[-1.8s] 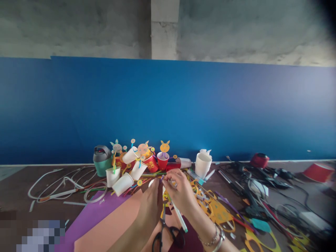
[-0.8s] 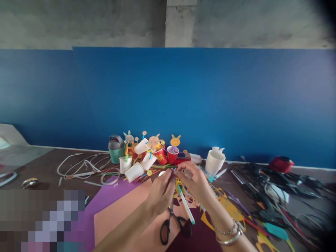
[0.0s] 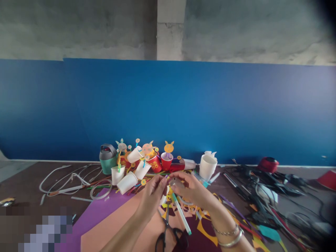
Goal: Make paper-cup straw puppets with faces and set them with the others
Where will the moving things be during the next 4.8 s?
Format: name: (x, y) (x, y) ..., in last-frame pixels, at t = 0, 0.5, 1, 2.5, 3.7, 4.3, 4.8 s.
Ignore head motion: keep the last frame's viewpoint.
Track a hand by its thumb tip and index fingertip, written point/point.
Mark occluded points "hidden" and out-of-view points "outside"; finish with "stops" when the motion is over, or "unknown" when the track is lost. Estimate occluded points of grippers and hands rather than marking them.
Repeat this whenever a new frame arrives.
yellow and purple paper strips: hidden (169, 182) (168, 182) (161, 216) (157, 228) (154, 222) (155, 211)
pink paper strip: hidden hidden hidden (161, 218) (161, 226) (157, 218) (157, 212)
small clear tape roll: (176, 184) (177, 188) (175, 187) (177, 194) (176, 199) (167, 183) (168, 181)
left hand: (167, 179)/(166, 189) (169, 180)/(169, 188) (170, 180)/(170, 188) (177, 199)/(179, 210) (185, 210)/(182, 219) (178, 199)/(179, 207) (171, 183)/(170, 192)
right hand: (172, 186)/(168, 177) (176, 189)/(171, 185) (173, 186)/(171, 182) (181, 192)/(169, 189) (168, 188)/(166, 179) (167, 188)/(164, 175) (170, 183)/(166, 173)

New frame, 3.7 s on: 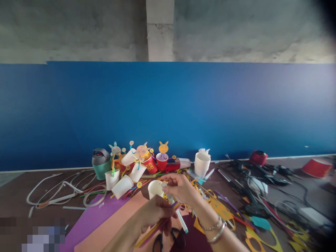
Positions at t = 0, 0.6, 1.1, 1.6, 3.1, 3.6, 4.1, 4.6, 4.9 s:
yellow and purple paper strips: (152, 230) (149, 225) (150, 214) (149, 209) (150, 204) (151, 199) (151, 203) (160, 200) (157, 200)
pink paper strip: (156, 228) (152, 221) (152, 214) (151, 209) (149, 209) (150, 204) (148, 207) (155, 196) (155, 194)
small clear tape roll: (171, 200) (161, 184) (161, 183) (167, 182) (169, 183) (170, 183) (169, 183) (171, 185) (170, 187)
left hand: (179, 210)/(178, 219) (172, 199)/(173, 207) (165, 184)/(165, 193) (161, 178)/(162, 186) (159, 176)/(162, 181) (157, 176)/(160, 180) (159, 179)/(159, 180) (162, 180)/(165, 180) (163, 180)/(164, 179)
right hand: (162, 189)/(160, 180) (161, 189)/(158, 176) (163, 184)/(159, 175) (169, 182)/(163, 173) (172, 185)/(163, 180) (172, 185)/(164, 179) (173, 187)/(164, 178) (171, 187)/(162, 180) (169, 190)/(160, 182)

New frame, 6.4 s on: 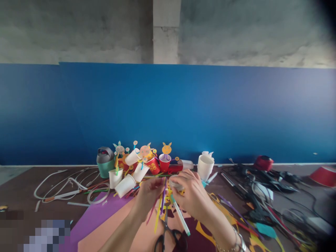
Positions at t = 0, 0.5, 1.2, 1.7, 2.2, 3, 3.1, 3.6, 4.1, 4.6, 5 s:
yellow and purple paper strips: (161, 203) (164, 207) (139, 221) hidden hidden hidden hidden (148, 205) (163, 202) (166, 203) (167, 209)
pink paper strip: (154, 206) (159, 205) hidden hidden hidden hidden hidden hidden (157, 204) (161, 203) (161, 210)
small clear tape roll: (176, 186) (176, 187) (160, 206) (155, 215) (154, 213) (154, 217) (153, 220) (147, 215) stops
black-handled scissors: (166, 229) (166, 229) (161, 240) (168, 236) (183, 231) (173, 217) (173, 217) (165, 224) (158, 229) stops
left hand: (169, 183)/(169, 183) (168, 183)/(166, 188) (159, 193)/(157, 198) (154, 203)/(156, 201) (155, 201)/(159, 201) (156, 205)/(161, 207) (156, 206)/(161, 208) (162, 189)/(160, 186) (162, 184)/(158, 182) (162, 183)/(157, 182) (169, 190)/(164, 186)
right hand: (175, 187)/(170, 186) (173, 188)/(167, 186) (170, 236)/(170, 233) (177, 247)/(172, 228) (193, 250)/(188, 231) (182, 222)/(171, 216) (182, 220)/(173, 218) (170, 227)/(167, 215) (169, 211)/(165, 211) (165, 184)/(160, 182) (164, 185)/(165, 189)

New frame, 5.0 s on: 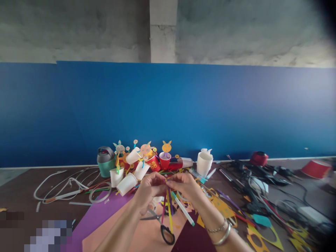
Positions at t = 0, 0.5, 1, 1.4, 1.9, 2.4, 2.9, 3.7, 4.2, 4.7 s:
yellow and purple paper strips: (170, 203) (170, 200) (173, 200) (164, 182) (168, 203) (171, 203) (169, 196) (172, 197) (173, 189) (172, 204)
pink paper strip: (164, 204) (162, 202) (162, 201) (160, 198) (158, 211) (160, 208) (161, 185) (160, 175) (160, 171) (158, 185)
left hand: (172, 185)/(166, 182) (171, 180)/(170, 189) (168, 180)/(171, 187) (163, 174)/(163, 177) (172, 188)/(172, 193) (175, 185)/(173, 190) (170, 185)/(170, 178) (173, 185)/(175, 184) (167, 177)/(165, 178) (172, 188)/(175, 191)
right hand: (166, 181)/(167, 185) (171, 174)/(170, 177) (175, 172)/(172, 175) (167, 188)/(166, 185) (174, 183)/(173, 183) (170, 181)/(169, 179) (178, 169)/(176, 171) (174, 172)/(175, 174) (172, 176)/(171, 176) (173, 188)/(171, 194)

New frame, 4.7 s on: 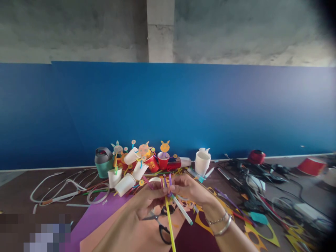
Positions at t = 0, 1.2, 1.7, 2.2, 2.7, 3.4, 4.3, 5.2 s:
yellow and purple paper strips: (169, 204) (170, 196) (172, 189) (169, 173) (170, 180) (170, 185) (177, 182) hidden
pink paper strip: (155, 185) (162, 171) (167, 162) (170, 159) (165, 167) (156, 182) hidden hidden
white paper cup: (155, 185) (155, 185) (155, 185) (158, 187) (161, 188) (166, 190) (167, 185) (167, 191)
left hand: (170, 188)/(172, 191) (164, 177)/(168, 183) (158, 172)/(159, 173) (161, 194)/(157, 170) unknown
right hand: (170, 187)/(168, 194) (169, 174)/(169, 177) (176, 167)/(176, 171) (177, 165)/(177, 165) (175, 175)/(172, 174) (172, 182)/(168, 182) (174, 180)/(171, 182) (173, 187)/(168, 187)

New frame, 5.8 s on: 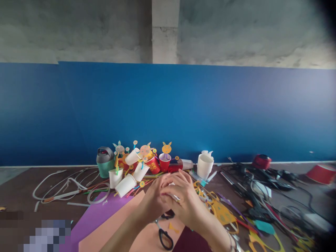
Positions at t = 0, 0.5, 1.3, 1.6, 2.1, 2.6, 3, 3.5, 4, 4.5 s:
yellow and purple paper strips: hidden hidden (176, 193) (174, 193) (174, 197) (173, 196) (172, 193) (163, 181) (162, 176) (166, 178)
pink paper strip: hidden (170, 185) (162, 192) (156, 182) (156, 184) (156, 186) (154, 184) (141, 179) (139, 186) (141, 184)
white paper cup: (171, 195) (172, 198) (168, 191) (167, 192) (168, 196) (168, 195) (167, 194) (161, 185) (161, 183) (163, 187)
left hand: (171, 197)/(173, 177) (179, 212)/(178, 183) (174, 208)/(171, 179) (176, 211)/(173, 187) (175, 217)/(175, 190) (175, 217)/(174, 190) (174, 213)/(173, 187) (167, 191)/(165, 178) (167, 192)/(166, 178) (168, 195)/(169, 181)
right hand: (165, 193)/(160, 197) (171, 175)/(169, 177) (188, 196)/(184, 198) (186, 196)/(176, 197) (182, 203)/(169, 199) (183, 202)/(178, 206) (178, 198)/(175, 202) (176, 185)/(172, 185) unknown

